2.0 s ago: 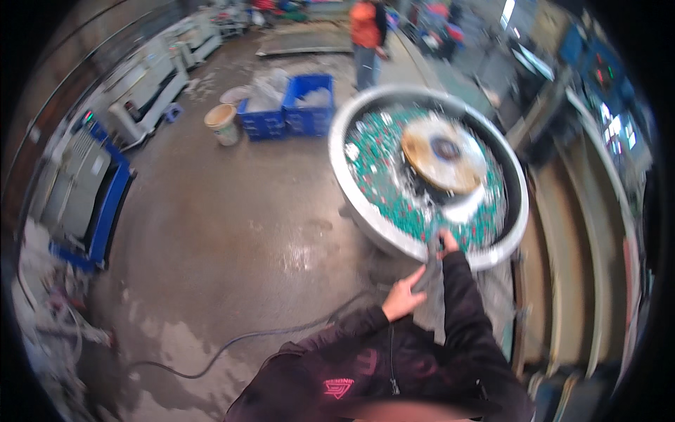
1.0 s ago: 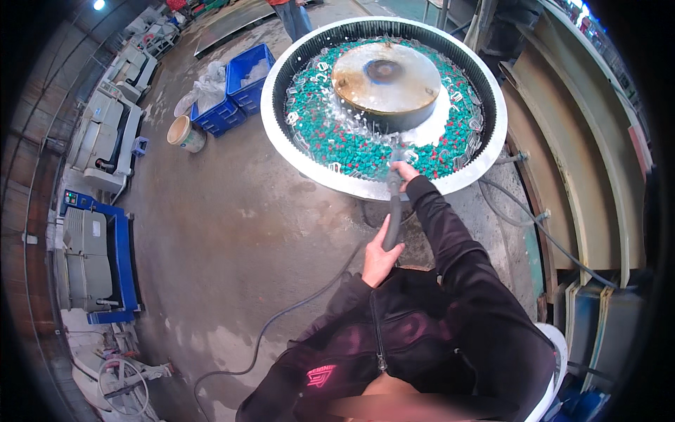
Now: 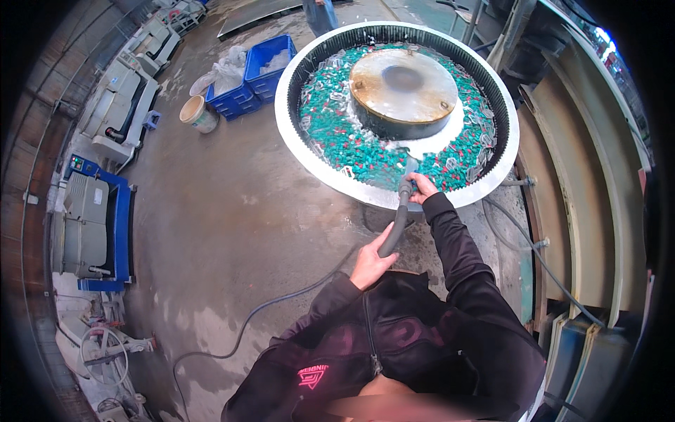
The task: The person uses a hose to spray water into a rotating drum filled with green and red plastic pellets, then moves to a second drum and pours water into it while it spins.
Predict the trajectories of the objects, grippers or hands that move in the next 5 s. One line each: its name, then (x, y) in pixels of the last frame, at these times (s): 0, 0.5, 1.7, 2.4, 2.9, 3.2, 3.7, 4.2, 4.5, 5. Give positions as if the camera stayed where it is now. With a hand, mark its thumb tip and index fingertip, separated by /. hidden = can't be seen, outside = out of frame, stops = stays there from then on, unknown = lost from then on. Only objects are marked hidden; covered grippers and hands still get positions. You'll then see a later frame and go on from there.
grey water hose with blue valve nozzle: (401, 219) (396, 215) (416, 211) (478, 185) (485, 203) (491, 228) (504, 234) (530, 216) (541, 194) (547, 163)
left hand: (396, 255)/(391, 222) (397, 252)/(388, 218) (427, 243)/(424, 233) (515, 194)/(506, 182) (528, 212)/(523, 207) (527, 241)/(523, 239) (538, 252)/(528, 248) (549, 244)/(543, 235) (552, 227)/(549, 220) (558, 204)/(557, 199)
right hand: (407, 177)/(405, 177) (397, 169)/(395, 171) (423, 167)/(422, 171) (452, 163)/(449, 169) (439, 183)/(435, 187) (447, 207)/(442, 207) (466, 204)/(461, 205) (512, 177)/(507, 178) (530, 154)/(524, 152) (539, 124)/(528, 118)

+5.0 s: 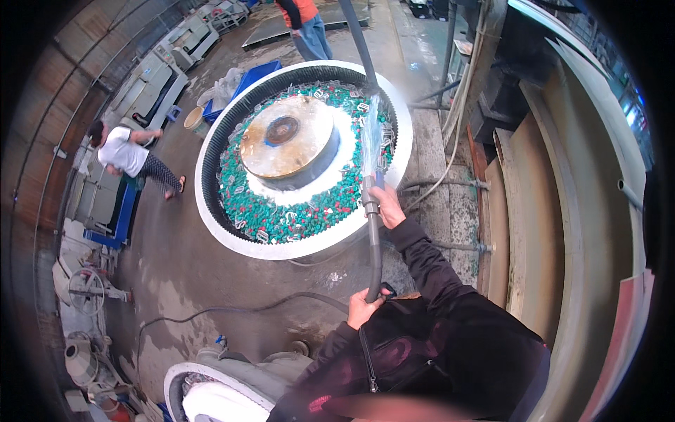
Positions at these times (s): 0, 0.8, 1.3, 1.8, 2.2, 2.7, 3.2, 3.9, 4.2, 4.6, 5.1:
grey water hose with blue valve nozzle: (374, 243) (355, 231) (336, 256) (274, 247) (223, 234) (208, 223) (214, 215) (266, 249) (298, 252) (306, 247) (290, 245)
left hand: (383, 299)/(386, 293) (383, 275)/(383, 267) (358, 276)/(334, 269) (290, 269)/(278, 263) (232, 258)/(223, 250) (212, 250)/(202, 240) (221, 246)/(213, 233) (246, 266)/(241, 252) (277, 279)/(274, 258) (294, 277)/(289, 256) (297, 278)/(285, 261)
right hand: (372, 189)/(367, 179) (329, 185)/(327, 186) (303, 232)/(304, 233) (251, 218)/(253, 221) (209, 206)/(212, 207) (195, 186)/(198, 189) (199, 176)/(202, 179) (267, 217)/(271, 220) (310, 212)/(312, 214) (306, 208)/(307, 210) (277, 202)/(277, 204)

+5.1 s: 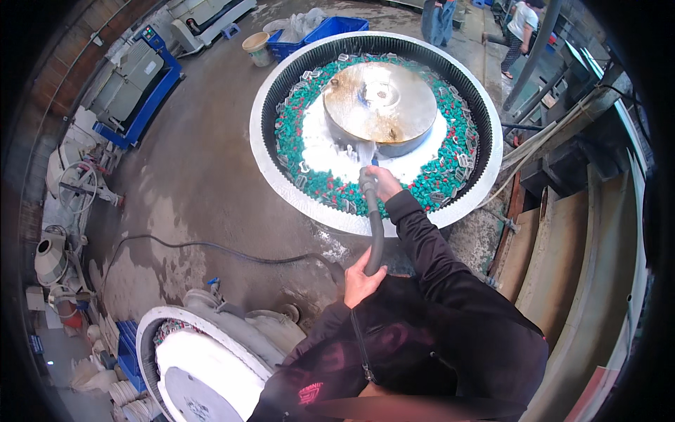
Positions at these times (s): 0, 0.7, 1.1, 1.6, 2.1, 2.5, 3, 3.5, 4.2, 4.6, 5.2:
grey water hose with blue valve nozzle: (376, 224) (394, 224) (381, 229) (354, 220) (319, 205) (311, 188) (323, 201) (269, 192) (304, 220) (282, 195) (272, 190)
left hand: (384, 266)/(374, 242) (405, 255)/(392, 238) (388, 255)/(377, 237) (359, 254)/(349, 235) (320, 241)/(311, 223) (317, 226)/(298, 200) (312, 221)/(303, 197) (252, 214)/(253, 192) (271, 243)/(279, 213) (270, 231)/(266, 203) (258, 229)/(254, 199)
right hand: (368, 169)/(364, 171) (382, 179)/(378, 182) (371, 191)/(370, 194) (346, 178)/(344, 181) (315, 160)/(316, 164) (305, 142)/(306, 145) (332, 165)/(332, 171) (289, 155)/(290, 159) (338, 184)/(337, 185) (290, 147)/(291, 149) (284, 143)/(285, 143)

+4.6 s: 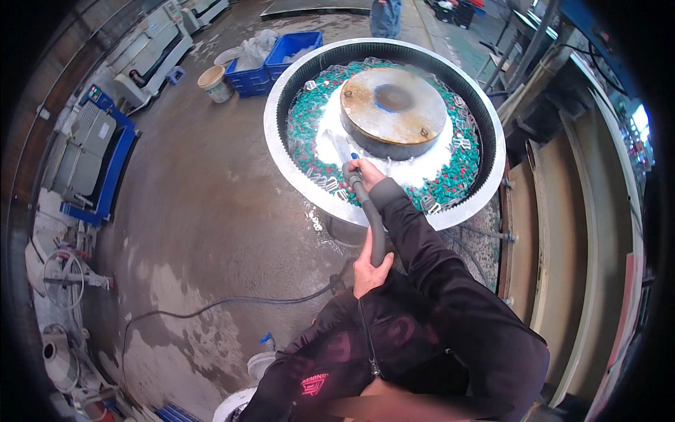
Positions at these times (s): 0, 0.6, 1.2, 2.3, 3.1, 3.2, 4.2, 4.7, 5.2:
grey water hose with blue valve nozzle: (372, 216) (361, 214) (358, 228) (278, 178) (242, 178) (244, 177) (261, 193) (247, 182) (271, 209)
left hand: (391, 254)/(371, 227) (374, 258)/(355, 228) (352, 260)/(348, 230) (256, 206)/(256, 181) (214, 202)/(217, 177) (215, 202)/(218, 177) (231, 218)/(237, 201) (222, 210)/(225, 193) (234, 228)/(243, 210)
right hand: (350, 166)/(348, 169) (345, 163)/(343, 163) (371, 185)/(368, 187) (300, 142)/(303, 141) (272, 139)/(276, 139) (274, 141)/(278, 141) (295, 155)/(298, 156) (275, 141)/(277, 141) (312, 174)/(312, 175)

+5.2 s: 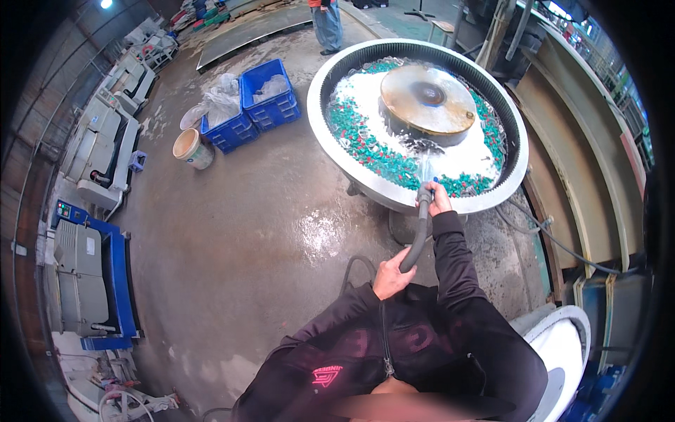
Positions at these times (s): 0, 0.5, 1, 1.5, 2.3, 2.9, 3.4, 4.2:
grey water hose with blue valve nozzle: (421, 232) (405, 228) (410, 228) (429, 239) (415, 221) (404, 237) (394, 228) (372, 208)
left hand: (414, 267)/(410, 245) (405, 261)/(400, 240) (407, 263)/(400, 242) (420, 275)/(418, 255) (412, 265)/(416, 244) (399, 268)/(400, 252) (397, 266)/(390, 247) (364, 247)/(360, 226)
right hand: (427, 185)/(425, 185) (409, 182)/(407, 183) (420, 180)/(414, 185) (452, 191)/(445, 192) (438, 180)/(435, 184) (441, 187)/(436, 187) (396, 174)/(392, 177) (378, 156)/(371, 160)

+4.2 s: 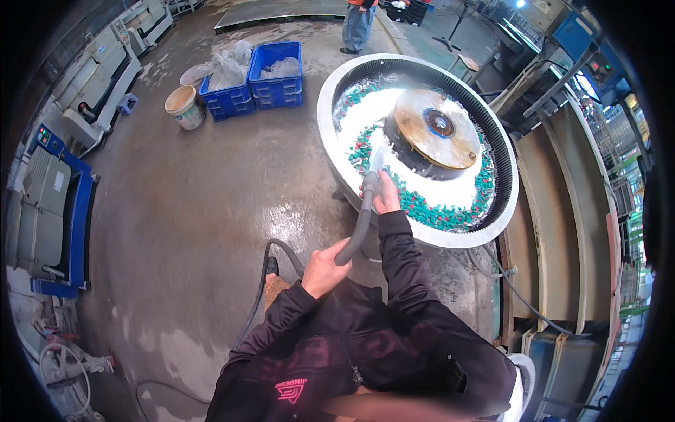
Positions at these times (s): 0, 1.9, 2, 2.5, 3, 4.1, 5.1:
grey water hose with blue valve nozzle: (363, 222) (310, 171) (312, 165) (319, 147) (321, 162) (367, 216) (313, 193)
left hand: (349, 261)/(350, 238) (300, 194)/(302, 189) (301, 191)/(303, 187) (308, 178)/(310, 165) (310, 191)/(315, 178) (340, 240)/(348, 226) (290, 223)/(292, 203)
right hand: (380, 171)/(371, 172) (345, 176)/(355, 157) (350, 177)/(360, 158) (400, 217)/(413, 201) (400, 224)/(413, 208) (400, 247)/(416, 232) (351, 165)/(351, 156)

